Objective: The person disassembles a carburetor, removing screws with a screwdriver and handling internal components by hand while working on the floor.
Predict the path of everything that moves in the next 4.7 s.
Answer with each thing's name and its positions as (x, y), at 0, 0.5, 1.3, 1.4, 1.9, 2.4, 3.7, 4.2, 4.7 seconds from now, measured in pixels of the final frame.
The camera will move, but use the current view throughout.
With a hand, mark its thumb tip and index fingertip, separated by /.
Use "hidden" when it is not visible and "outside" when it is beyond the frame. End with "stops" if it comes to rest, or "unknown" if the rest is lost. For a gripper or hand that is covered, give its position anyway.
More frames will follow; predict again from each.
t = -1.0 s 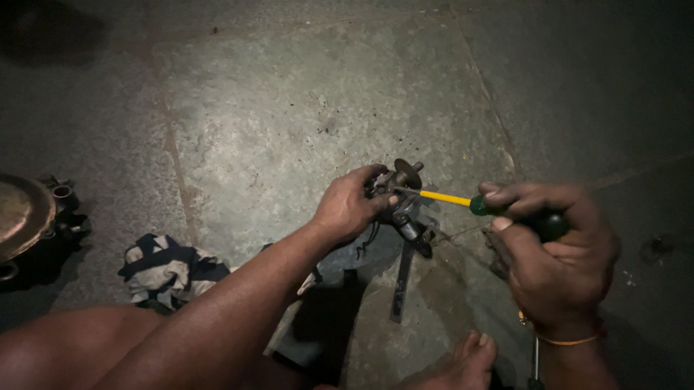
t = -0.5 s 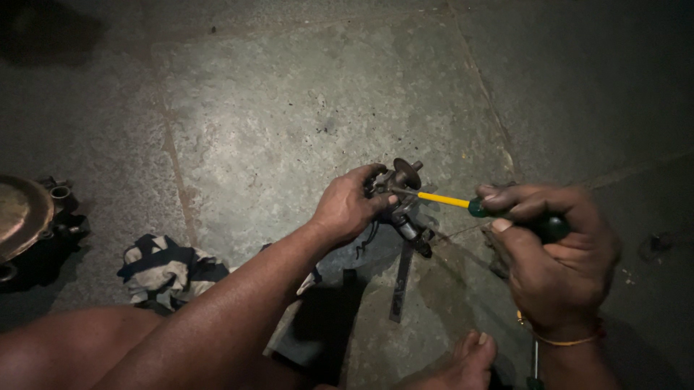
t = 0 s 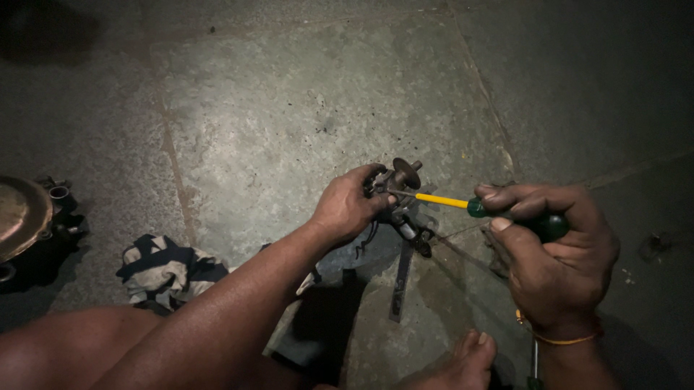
green-handled screwdriver with yellow shaft: (477, 207) (476, 204) (483, 198) (479, 200) (477, 197) (473, 196) (466, 200) (470, 197) (515, 271)
right hand: (503, 213)/(515, 209) (503, 210)/(512, 200) (502, 192)/(565, 173) (498, 195)/(560, 175) (493, 197)/(546, 176) (487, 197)/(531, 180) (509, 219)/(488, 195) (476, 197)/(469, 184) (529, 291)/(536, 258)

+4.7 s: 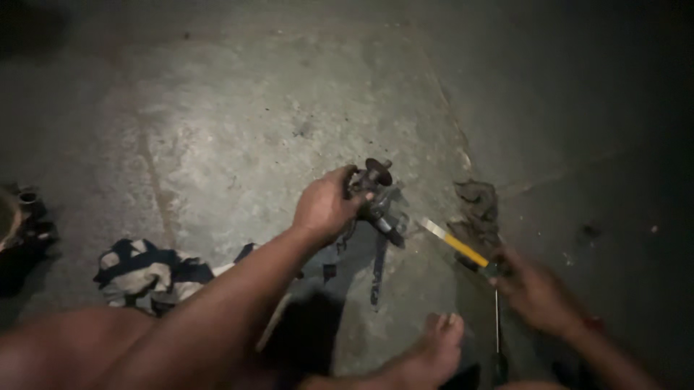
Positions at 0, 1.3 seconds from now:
green-handled screwdriver with yellow shaft: (479, 260) (467, 273)
dark metal carburetor: (374, 200) (358, 197)
small dirty brown rag: (475, 222) (428, 197)
right hand: (493, 279)/(497, 250) (358, 193)/(369, 169)

